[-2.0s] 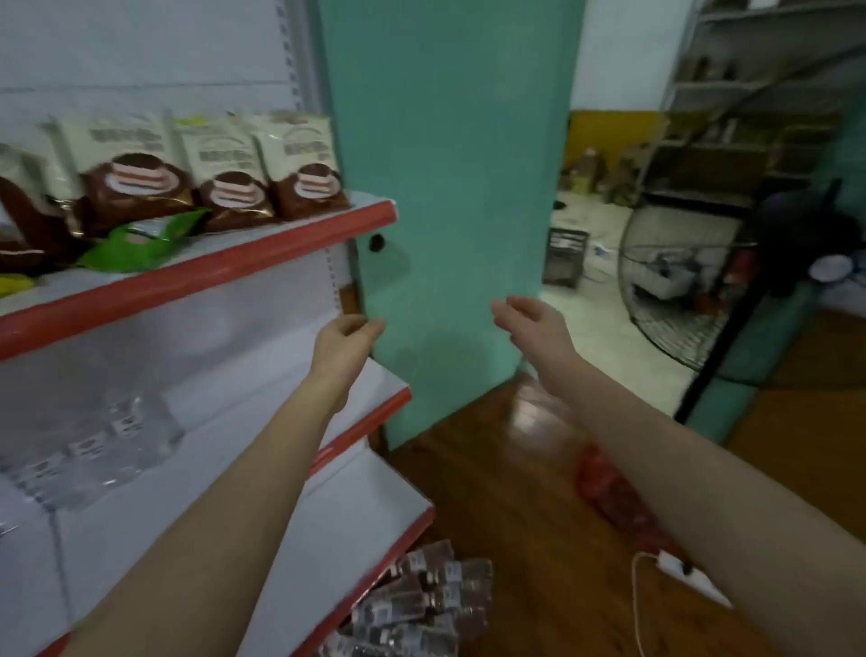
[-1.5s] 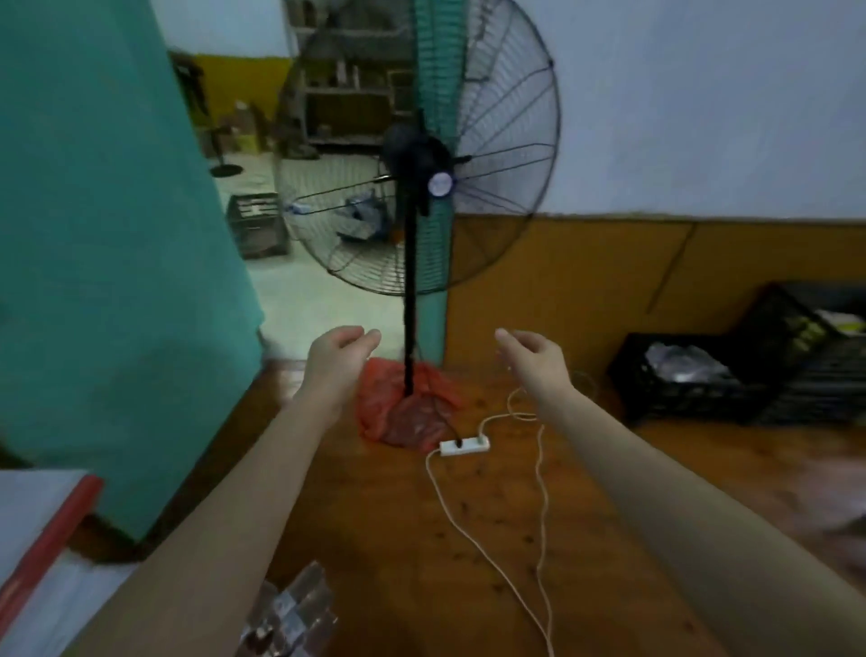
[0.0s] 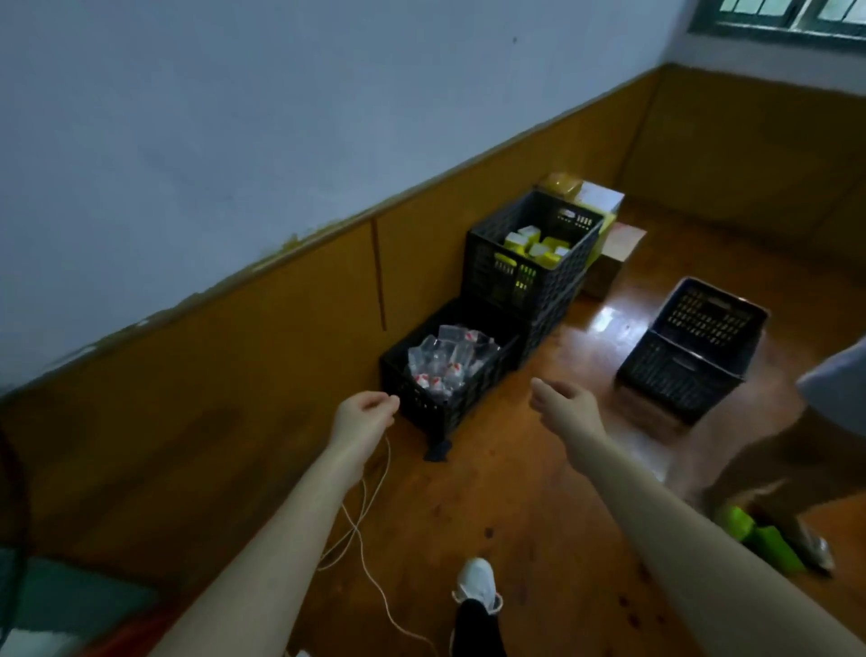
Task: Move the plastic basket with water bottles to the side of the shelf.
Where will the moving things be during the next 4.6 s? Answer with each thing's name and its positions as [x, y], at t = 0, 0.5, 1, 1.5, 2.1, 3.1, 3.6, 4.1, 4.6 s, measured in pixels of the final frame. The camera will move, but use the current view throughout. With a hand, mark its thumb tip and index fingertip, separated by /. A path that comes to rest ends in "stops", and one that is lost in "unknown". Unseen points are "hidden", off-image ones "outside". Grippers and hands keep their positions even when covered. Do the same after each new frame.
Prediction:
black plastic basket: [449, 368] [449, 368] [449, 368] [449, 368] [449, 368] [456, 365] [455, 366] [456, 362] [467, 340]
left hand: [396, 397]/[390, 391] [432, 309]/[425, 316] [421, 292]/[415, 301] [428, 308]/[421, 318] [410, 374]/[404, 388] [409, 381]/[416, 381] [409, 379]/[417, 382] [406, 377]/[414, 380] [412, 359]/[420, 362]
right hand: [530, 377]/[539, 380] [531, 285]/[536, 294] [505, 269]/[510, 274] [493, 279]/[495, 281] [481, 315]/[484, 311] [478, 323]/[480, 325] [480, 325]/[482, 327] [483, 319]/[484, 319] [492, 289]/[495, 288]

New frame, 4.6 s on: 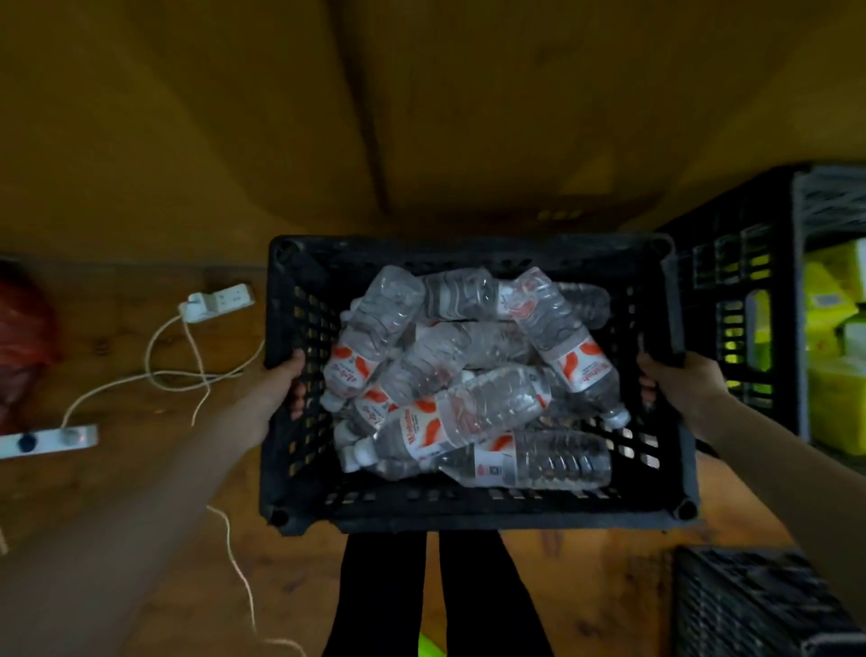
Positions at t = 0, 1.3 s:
black plastic basket: [476, 383] outside
left hand: [306, 351]/[302, 376] outside
right hand: [636, 357]/[642, 367] outside

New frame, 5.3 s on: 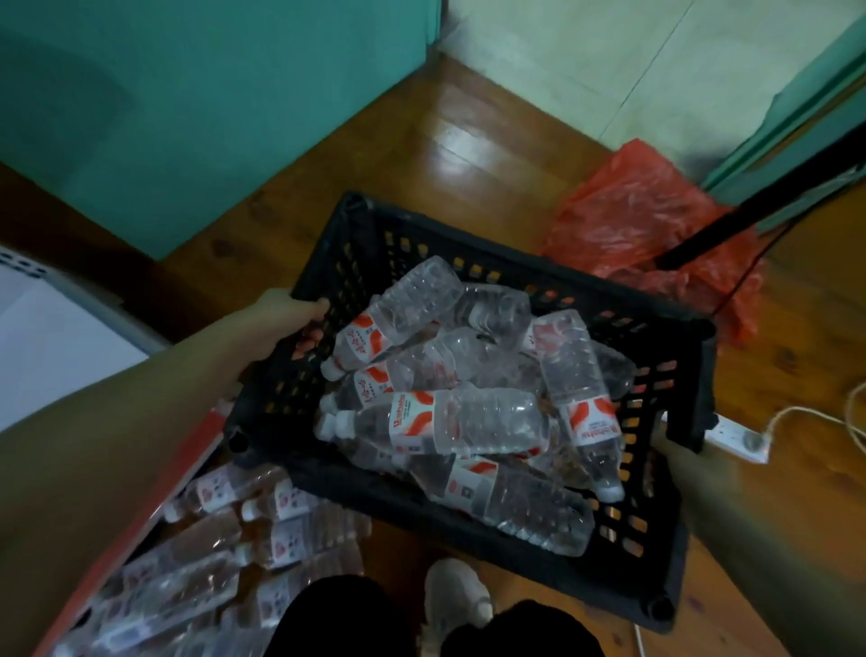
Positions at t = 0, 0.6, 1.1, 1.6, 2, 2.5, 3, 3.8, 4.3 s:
black plastic basket: [476, 406] [456, 401] [455, 410] [449, 439] [454, 462] [436, 438] [409, 422] [407, 436] [410, 443]
left hand: [331, 305]/[325, 320] [344, 313]/[329, 335] [323, 316]/[306, 321] [311, 366]/[272, 342] [323, 417]/[269, 415] [286, 418]/[253, 404] [270, 398]/[247, 382] [265, 410]/[241, 396] [279, 417]/[249, 412]

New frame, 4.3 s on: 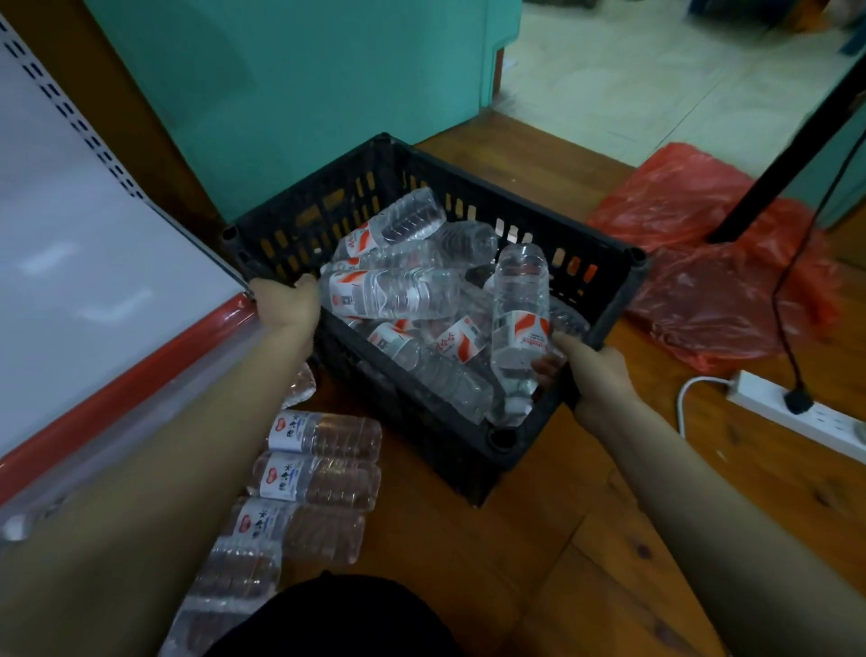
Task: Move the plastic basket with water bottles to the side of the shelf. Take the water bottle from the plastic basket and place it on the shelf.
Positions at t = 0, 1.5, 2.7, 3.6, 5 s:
black plastic basket: [433, 312] [467, 313] stops
clear water bottle with red and white label: [390, 294] [378, 237] outside hidden outside
left hand: [304, 276]/[276, 279] [321, 229]/[310, 224] outside unknown
right hand: [549, 334]/[550, 340] [365, 277]/[405, 232] unknown

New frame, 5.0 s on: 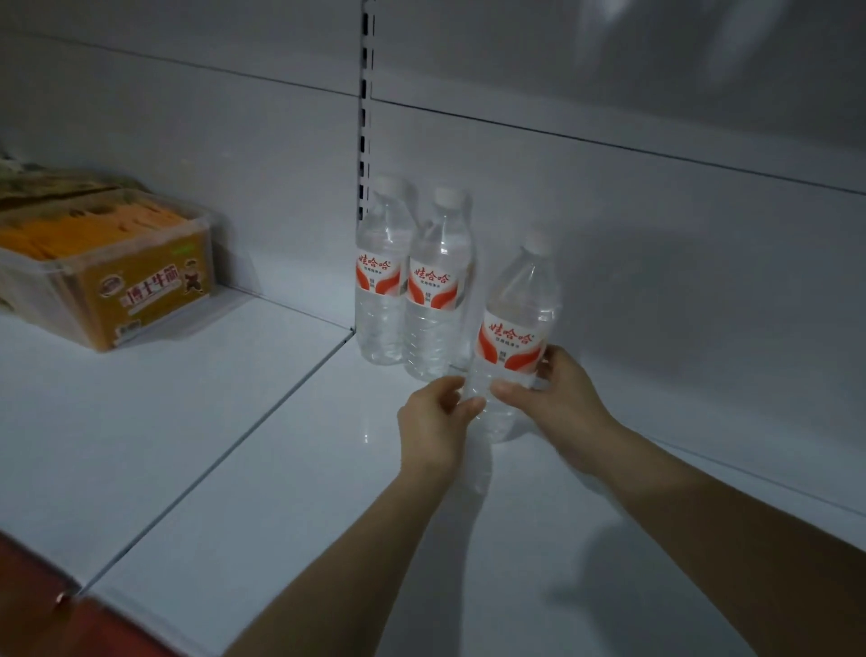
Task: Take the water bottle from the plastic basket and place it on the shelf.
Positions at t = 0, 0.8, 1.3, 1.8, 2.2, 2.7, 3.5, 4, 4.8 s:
clear water bottle with red and white label: [511, 341] [490, 305] stops
left hand: [477, 390]/[466, 374] [461, 369]/[456, 394] [607, 470]/[605, 466] unknown
right hand: [490, 383]/[511, 347] [486, 354]/[508, 349] [739, 543]/[738, 533] unknown

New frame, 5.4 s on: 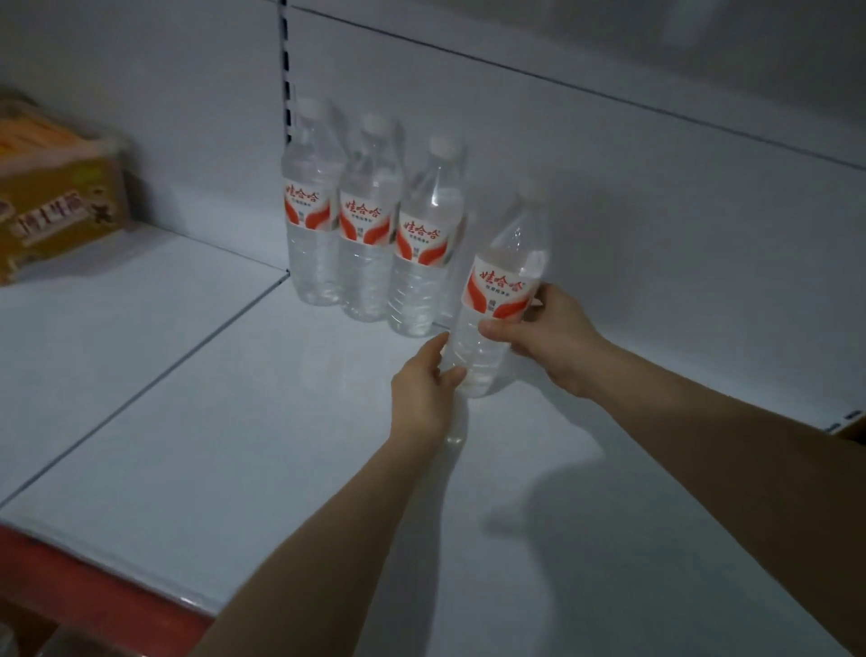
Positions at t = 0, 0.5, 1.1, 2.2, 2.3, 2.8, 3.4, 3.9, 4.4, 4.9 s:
clear water bottle with red and white label: [498, 291] [487, 261] [479, 261] stops
clear water bottle with red and white label: hidden hidden hidden hidden hidden hidden hidden outside [662, 439] [558, 299]
left hand: [462, 367]/[456, 337] [446, 331]/[441, 349] [434, 340]/[432, 351] unknown
right hand: [476, 329]/[497, 293] [464, 295]/[470, 271] [485, 316]/[505, 323] unknown

